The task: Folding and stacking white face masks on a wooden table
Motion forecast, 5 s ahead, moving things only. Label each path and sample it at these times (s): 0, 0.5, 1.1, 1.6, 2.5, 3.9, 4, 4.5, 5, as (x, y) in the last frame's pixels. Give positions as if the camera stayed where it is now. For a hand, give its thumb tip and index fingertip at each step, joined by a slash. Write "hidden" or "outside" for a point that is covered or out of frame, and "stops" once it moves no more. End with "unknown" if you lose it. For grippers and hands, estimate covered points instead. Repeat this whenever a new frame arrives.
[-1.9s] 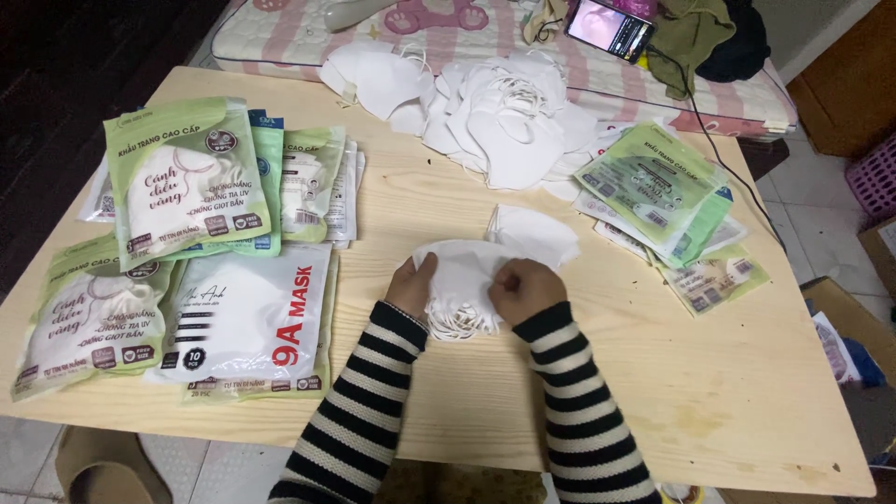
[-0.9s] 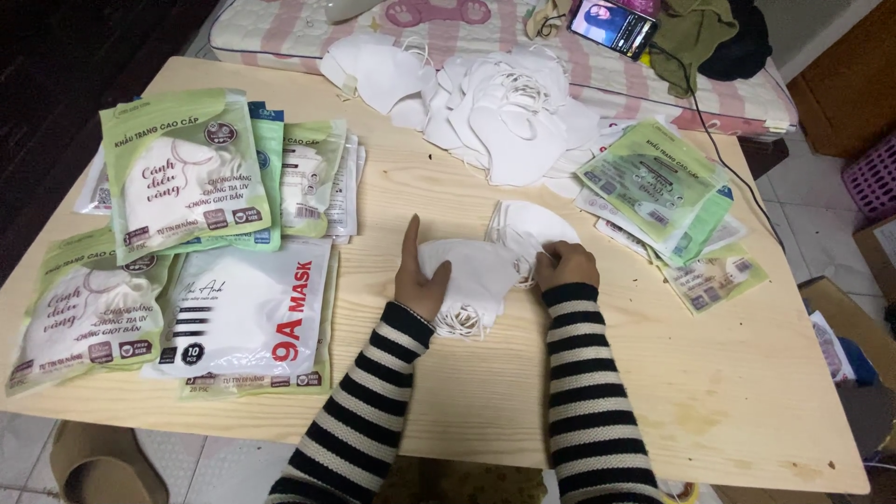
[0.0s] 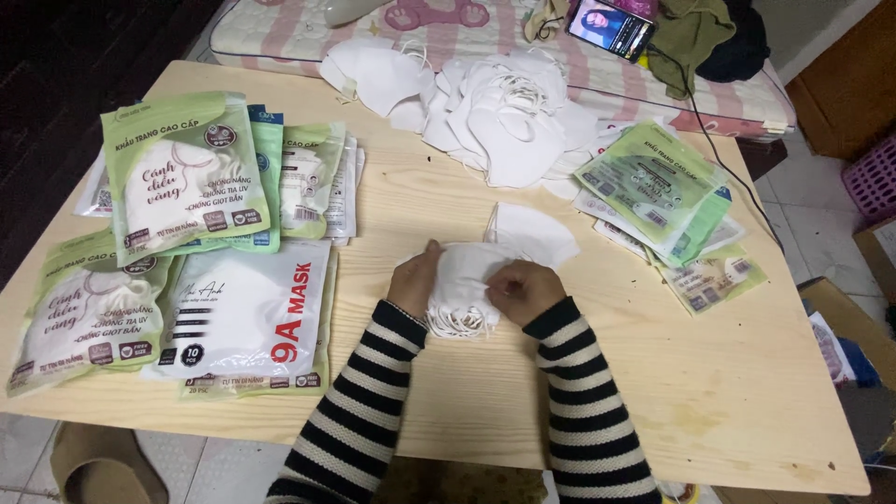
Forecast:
stack of white face masks: (461, 297) (470, 286) (470, 280) (464, 294) (471, 286) (475, 286) (475, 287) (474, 284) (470, 297)
white face mask: (535, 234) (535, 234) (535, 230) (473, 265) (476, 269) hidden hidden hidden hidden
white face mask: hidden hidden hidden hidden hidden (527, 232) (527, 233) (553, 214) (477, 269)
right hand: (491, 293)/(490, 284) (534, 252)/(541, 244) (561, 245)/(562, 243) (515, 270)/(512, 263) (532, 255)/(538, 249) (536, 257)/(540, 251) (537, 259)/(540, 255) (579, 240)/(580, 239) (513, 275)/(513, 271)

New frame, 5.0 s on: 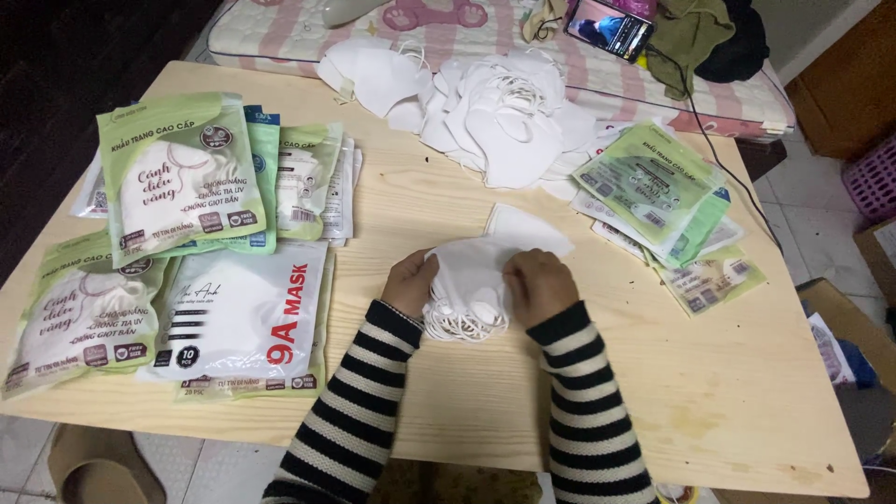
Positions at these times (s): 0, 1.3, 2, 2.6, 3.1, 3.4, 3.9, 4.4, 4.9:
white face mask: (528, 231) (532, 223) (492, 250) (477, 275) (478, 273) (479, 262) hidden hidden hidden
white face mask: hidden hidden hidden (524, 228) (524, 232) (549, 226) (465, 269) (468, 270) (475, 270)
left hand: (436, 256)/(445, 249) (447, 264)/(452, 254) (416, 240)/(445, 262) (447, 256)/(452, 257) (442, 261)/(444, 254) (436, 255)/(446, 244) (429, 253)/(439, 247) (440, 253)/(448, 251) (438, 257)/(446, 253)
right hand: (509, 277)/(509, 273) (550, 248)/(553, 242) (518, 264)/(512, 264) (525, 258)/(531, 245) (526, 269)/(536, 261) (583, 250)/(585, 249) (503, 277)/(502, 273) (501, 277)/(500, 273) (530, 261)/(535, 256)

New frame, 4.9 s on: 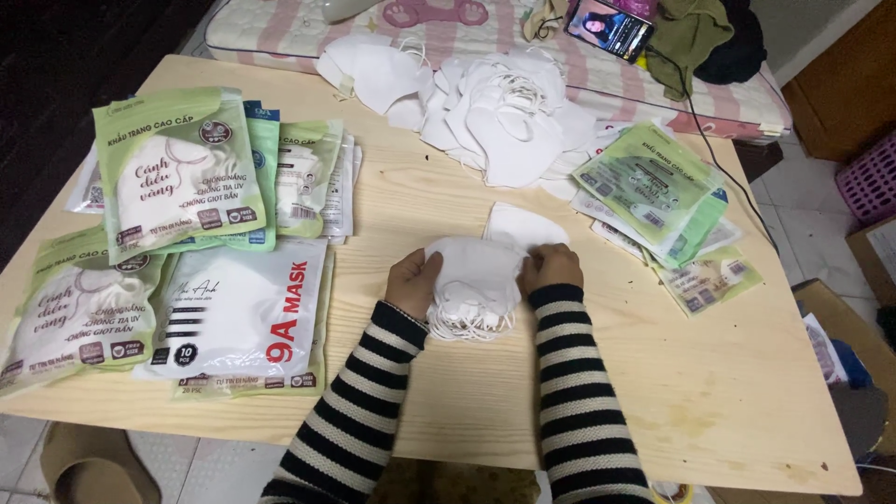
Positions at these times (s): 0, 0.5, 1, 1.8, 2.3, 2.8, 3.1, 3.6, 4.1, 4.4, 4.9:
white face mask: (526, 228) (530, 231) (469, 268) (476, 269) hidden hidden hidden hidden hidden hidden hidden
white face mask: hidden hidden (548, 238) (543, 234) (489, 264) (481, 268) (481, 262) (476, 262) hidden hidden hidden
white face mask: hidden hidden (516, 225) (516, 225) (516, 225) (516, 225) (516, 225) (550, 222) (482, 257) (483, 259) (508, 264)
left hand: (438, 254)/(445, 250) (433, 259)/(440, 255) (425, 253)/(439, 252) (437, 257)/(428, 224) (436, 248)/(452, 251) (443, 259)/(448, 254) (442, 257)/(442, 251) stops
right hand: (530, 259)/(534, 254) (557, 251)/(558, 243) (497, 283)/(493, 282) (545, 263)/(546, 259) (535, 265)/(537, 261) (540, 252)/(541, 242) (525, 260)/(529, 249) (582, 237)/(586, 236) (517, 256)/(516, 255) (506, 258)/(511, 252) (545, 248)/(558, 233)

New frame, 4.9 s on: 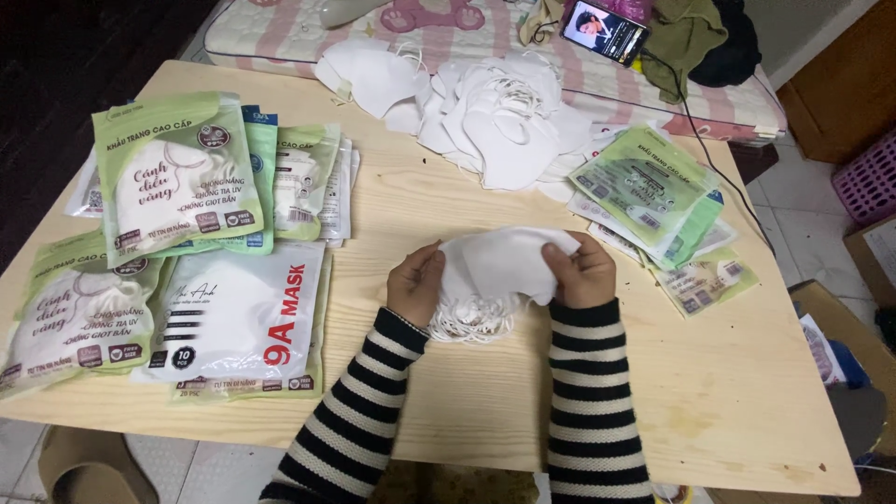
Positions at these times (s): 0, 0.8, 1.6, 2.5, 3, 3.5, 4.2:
stack of white face masks: (475, 301) (477, 287) (434, 306) (497, 269) (533, 238) (528, 231) (528, 231)
small stack of white face masks: hidden hidden (396, 231) (430, 251) (445, 281) (447, 285) (459, 300)
white face mask: (504, 262) (481, 265) hidden hidden hidden hidden hidden
white face mask: hidden hidden hidden hidden hidden (537, 242) (473, 290)
left hand: (439, 256)/(443, 246) (437, 257)/(444, 251) (353, 228)/(362, 228) (390, 241)/(395, 243) (408, 255)/(415, 248) (424, 258)/(434, 251) (440, 258)/(452, 254)
right hand: (542, 248)/(555, 233) (507, 247)/(514, 245) (431, 307)/(457, 252) (503, 282)/(530, 240) (520, 248)/(540, 216) (542, 251)/(551, 243) (490, 269)/(498, 259)

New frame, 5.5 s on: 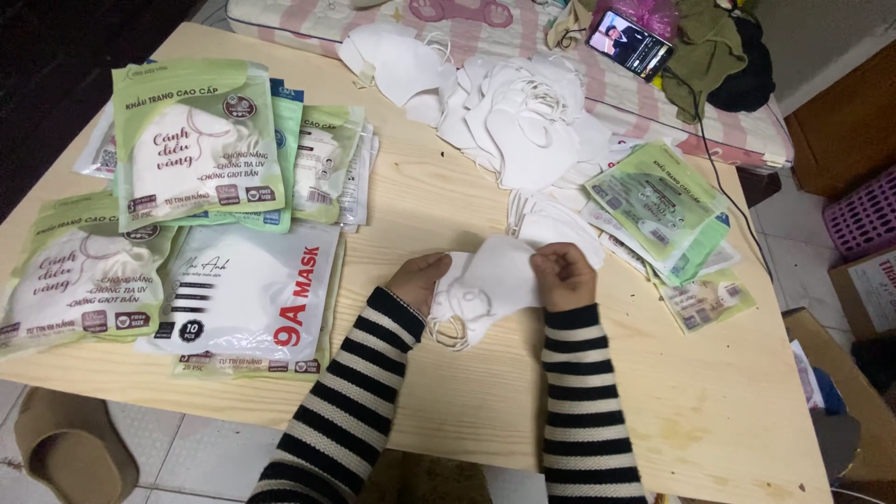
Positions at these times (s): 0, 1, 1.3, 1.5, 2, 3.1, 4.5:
white face mask: (500, 277) (480, 292) (476, 287) (468, 280) hidden hidden hidden
white face mask: hidden (550, 239) (550, 247) (546, 251) (477, 286) (473, 283) hidden
white face mask: hidden hidden hidden hidden (561, 240) (553, 254) (475, 284)
right hand: (534, 254)/(540, 248) (546, 257)/(592, 227) (577, 246)/(583, 245) (580, 245)/(590, 242) (508, 268)/(510, 263) (571, 247)/(584, 247) (528, 254)/(533, 247)

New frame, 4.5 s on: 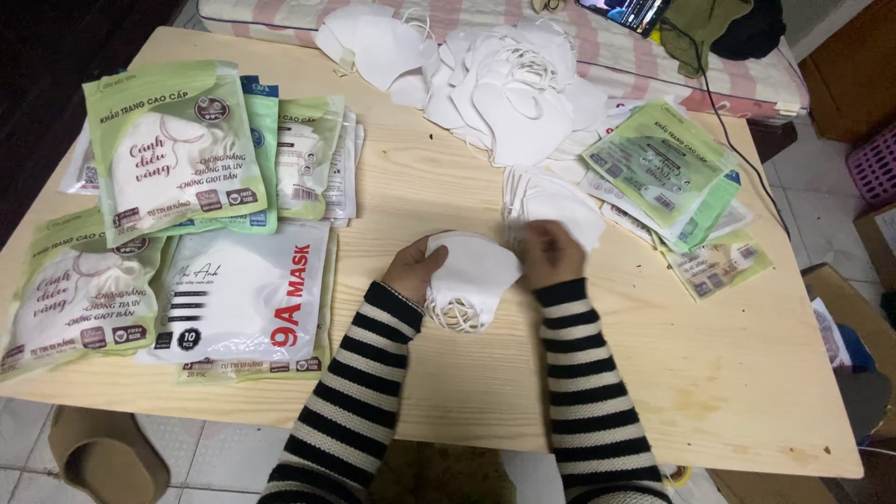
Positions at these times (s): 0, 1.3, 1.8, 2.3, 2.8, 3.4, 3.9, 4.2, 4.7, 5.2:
white face mask: (560, 210) (463, 264) (472, 268) (470, 265) hidden hidden hidden hidden hidden hidden
white face mask: hidden (559, 217) (554, 213) (553, 220) (464, 262) (474, 266) (472, 265) hidden hidden hidden
white face mask: hidden hidden hidden hidden (560, 215) (551, 212) (560, 214) (520, 242) (471, 267) (470, 268)
left hand: (446, 245)/(453, 235) (436, 233)/(446, 229) (447, 244)/(452, 236) (443, 244)/(446, 237) (438, 237)/(447, 234) (445, 255)/(431, 212) (445, 253)/(454, 240) (431, 225)/(454, 239) (444, 246)/(444, 244) (448, 244)/(445, 247)
right hand: (524, 234)/(529, 226) (479, 270)/(481, 266) (555, 237)/(566, 223) (577, 229)/(579, 226) (489, 267)/(494, 264) (559, 239)/(569, 226) (587, 228)/(589, 224) (548, 245)/(550, 237) (531, 240)/(531, 232) (561, 235)/(564, 231)

